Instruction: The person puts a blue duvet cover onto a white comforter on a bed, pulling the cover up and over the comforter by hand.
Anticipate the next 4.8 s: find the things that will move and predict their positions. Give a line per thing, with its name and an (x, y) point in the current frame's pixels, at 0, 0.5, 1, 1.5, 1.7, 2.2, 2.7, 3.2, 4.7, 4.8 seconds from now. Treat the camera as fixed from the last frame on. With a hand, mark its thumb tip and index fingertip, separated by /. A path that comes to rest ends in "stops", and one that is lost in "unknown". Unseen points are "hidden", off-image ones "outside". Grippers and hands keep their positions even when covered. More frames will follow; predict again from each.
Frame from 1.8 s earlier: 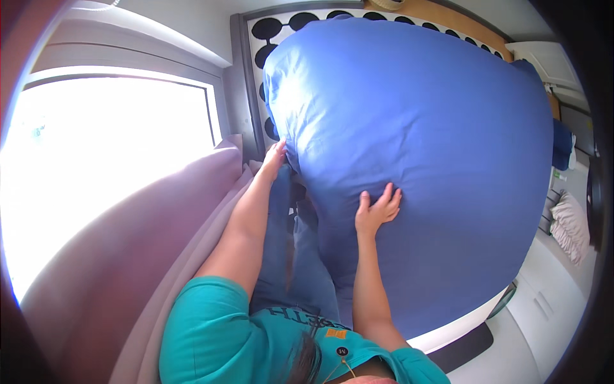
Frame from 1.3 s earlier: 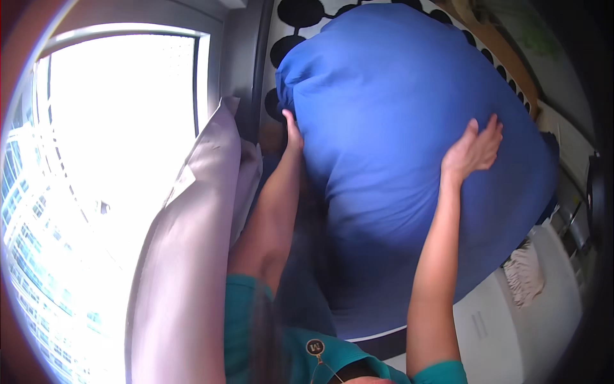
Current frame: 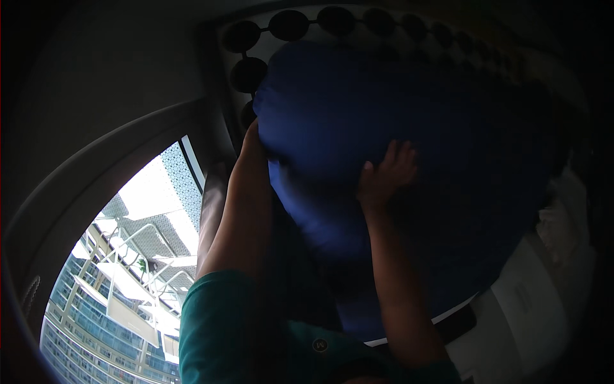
comforter in blue duvet cover: (408, 178) (402, 182) (400, 173) (380, 166) (380, 165) (395, 175) (400, 182) (404, 191) (401, 173) (400, 168)
left hand: (268, 101)/(288, 105) (258, 86)/(277, 88) (300, 59)/(299, 58) (300, 78)/(307, 78) (300, 81)/(300, 79) (287, 160)/(298, 156) (293, 173)/(301, 164) (307, 197)/(314, 189) (288, 50)/(294, 59) (306, 56)/(311, 58)
right hand: (368, 161)/(394, 140) (373, 164)/(398, 144) (278, 204)/(301, 186) (277, 210)/(303, 193) (295, 204)/(320, 197) (292, 200)/(312, 187) (291, 213)/(313, 196) (299, 215)/(317, 207) (263, 170)/(287, 147) (260, 166)/(288, 144)

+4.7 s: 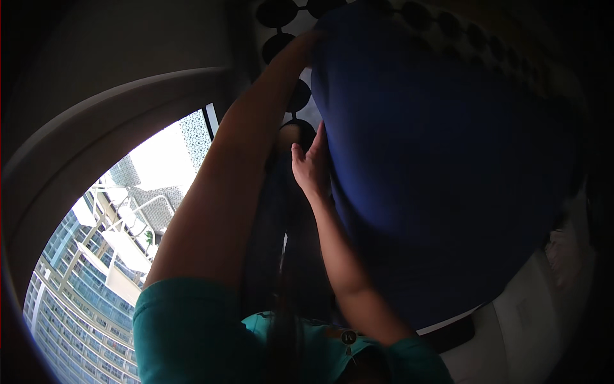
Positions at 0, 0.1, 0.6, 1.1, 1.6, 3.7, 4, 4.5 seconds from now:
comforter in blue duvet cover: (436, 168) (437, 163) (423, 146) (436, 154) (510, 193) (505, 215) (503, 200) (455, 181)
left hand: (333, 27)/(337, 39) (352, 36)/(355, 40) (332, 42)/(339, 48) (361, 52)/(361, 54) (395, 43)/(386, 18) (479, 141)/(497, 151) (467, 133)/(492, 141) (419, 79)/(401, 90)
right hand: (294, 146)/(322, 125) (292, 142)/(323, 123) (312, 128)/(335, 117) (299, 112)/(314, 108) (462, 132)/(486, 139) (471, 173)/(479, 196) (426, 148)/(439, 177) (326, 171)/(336, 164)

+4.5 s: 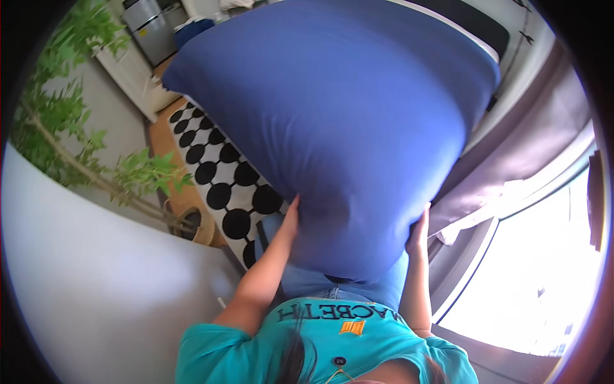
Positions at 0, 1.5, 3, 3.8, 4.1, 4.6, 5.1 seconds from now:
comforter in blue duvet cover: (345, 106) (349, 134) (352, 132) (335, 96) (335, 98) (333, 95) (336, 122)
left hand: (299, 193)/(317, 198) (260, 217)/(257, 230) (288, 206)/(309, 201) (277, 191)/(296, 185) (282, 212)/(305, 202) (274, 203)/(288, 188) (275, 206)/(273, 201)
right hand: (430, 205)/(416, 200) (396, 231)/(384, 226) (372, 241)/(376, 239) (355, 242)/(366, 238) (359, 242)/(367, 239) stops

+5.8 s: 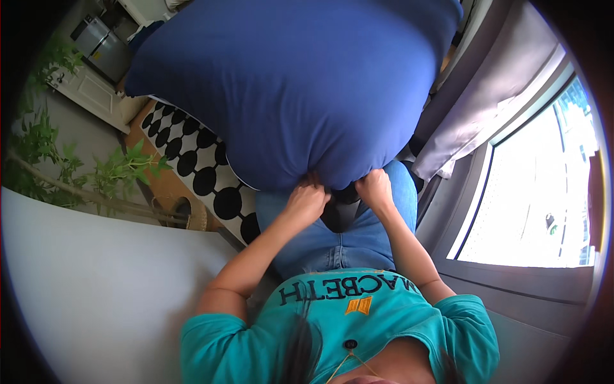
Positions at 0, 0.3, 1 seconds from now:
comforter in blue duvet cover: (307, 72) (307, 64) (297, 52)
left hand: (330, 197)/(318, 186) (342, 204)/(333, 196) (342, 188)/(349, 170)
right hand: (361, 175)/(364, 179) (361, 171)/(364, 172) (357, 163)/(362, 160)

